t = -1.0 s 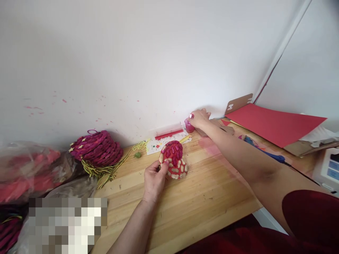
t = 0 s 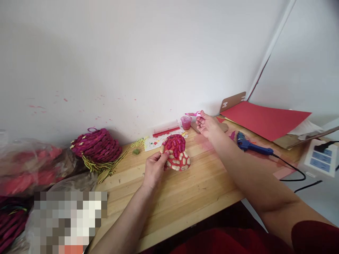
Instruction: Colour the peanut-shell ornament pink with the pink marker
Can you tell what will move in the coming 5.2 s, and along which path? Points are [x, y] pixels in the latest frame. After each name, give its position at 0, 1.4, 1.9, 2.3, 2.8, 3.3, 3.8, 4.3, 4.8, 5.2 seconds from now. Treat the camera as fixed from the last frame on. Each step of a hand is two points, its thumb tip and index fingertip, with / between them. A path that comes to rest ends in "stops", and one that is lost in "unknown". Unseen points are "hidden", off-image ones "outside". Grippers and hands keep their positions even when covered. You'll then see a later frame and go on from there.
left hand: [173, 150]/[171, 158] [167, 156]/[163, 168] [167, 156]/[163, 168] [167, 157]/[163, 169] [167, 157]/[163, 169] [167, 158]/[166, 168] [167, 158]/[167, 167] [168, 158]/[168, 166] [168, 158]/[170, 165] [167, 157]/[166, 168]

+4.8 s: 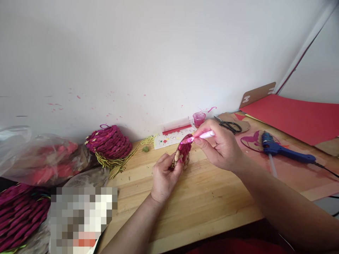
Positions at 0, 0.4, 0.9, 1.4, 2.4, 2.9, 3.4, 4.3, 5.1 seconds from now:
left hand: [179, 160]/[181, 167] [178, 158]/[177, 170] [178, 158]/[174, 170] [177, 157]/[173, 169] [180, 156]/[179, 164] [179, 156]/[177, 166] [181, 155]/[177, 166] [181, 155]/[182, 158] [181, 154]/[181, 157]
right hand: [196, 137]/[197, 138] [198, 131]/[199, 131] [195, 134]/[199, 133] [196, 128]/[198, 130] stops

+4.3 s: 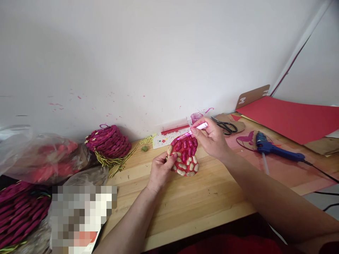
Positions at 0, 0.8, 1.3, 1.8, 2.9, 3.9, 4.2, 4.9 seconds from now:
pink and beige peanut-shell ornament: [184, 155] [183, 154] [183, 154] [183, 156] [182, 153] [178, 153] [178, 151] [175, 147]
pink and white marker: [193, 131] [191, 133] [190, 135] [190, 136] [192, 134] [208, 117] [203, 106] [198, 112]
left hand: [179, 153]/[180, 156] [179, 152]/[179, 156] [178, 152]/[179, 156] [179, 152]/[179, 156] [178, 151]/[177, 156] [174, 149]/[175, 154] stops
right hand: [192, 128]/[194, 129] [190, 131]/[191, 132] [188, 135]/[189, 136] [189, 135]/[191, 137] [190, 133]/[192, 135] [205, 113]/[207, 113] [202, 101]/[204, 102] [193, 115]/[199, 116]

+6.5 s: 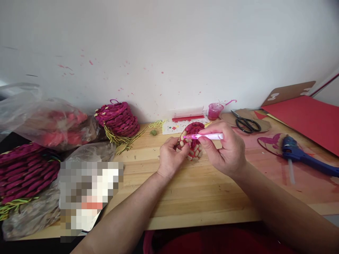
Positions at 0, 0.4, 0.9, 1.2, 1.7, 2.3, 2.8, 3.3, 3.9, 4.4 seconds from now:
pink and beige peanut-shell ornament: [193, 140] [195, 143] [192, 139] [190, 136] [190, 135] [187, 134] [187, 133] [187, 135] stops

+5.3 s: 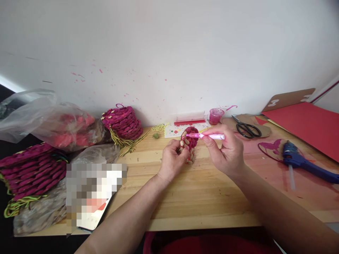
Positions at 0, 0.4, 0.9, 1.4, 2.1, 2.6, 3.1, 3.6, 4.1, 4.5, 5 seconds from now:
pink and white marker: [206, 136] [209, 133] [210, 132] [216, 130] [210, 137] [217, 130] [216, 132] [219, 127] [216, 128] [214, 131] [210, 139]
left hand: [187, 148]/[183, 153] [187, 147]/[183, 154] [188, 147]/[185, 154] [187, 146]/[186, 153] [186, 145]/[189, 147] [186, 146]/[190, 145] [186, 146]/[190, 148] [188, 146]/[191, 149] [189, 147]/[189, 153] [189, 147]/[187, 153] [186, 145]/[185, 153]
right hand: [204, 136]/[204, 135] [207, 135]/[207, 134] [210, 132]/[210, 130] [214, 128]/[214, 127] [208, 136]/[209, 136] [215, 129]/[216, 130] [217, 127]/[217, 128] [219, 125]/[219, 127] [218, 124]/[218, 126] [215, 127]/[214, 128] [206, 140]/[206, 140]

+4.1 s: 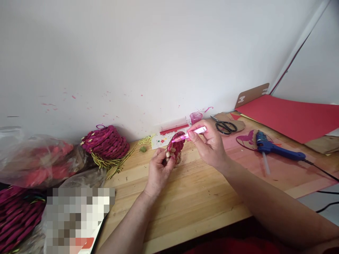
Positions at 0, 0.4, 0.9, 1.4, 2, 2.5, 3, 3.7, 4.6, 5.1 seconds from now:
pink and beige peanut-shell ornament: [176, 147] [176, 148] [170, 145] [170, 144] [171, 145] [176, 148] [178, 152] [179, 154] stops
pink and white marker: [190, 135] [189, 137] [185, 146] [182, 149] [187, 141] [189, 136] [189, 133] [188, 136] stops
left hand: [174, 155]/[175, 161] [173, 155]/[173, 161] [170, 154]/[171, 162] [170, 154]/[169, 163] [171, 154]/[172, 161] [173, 156]/[174, 162] [176, 154]/[177, 155] [178, 155]/[177, 152] stops
right hand: [190, 130]/[191, 132] [188, 134]/[188, 135] [182, 147]/[180, 148] [180, 150]/[179, 150] [185, 141]/[185, 142] [188, 136]/[188, 136] [188, 132]/[189, 132] [187, 133]/[188, 134] stops

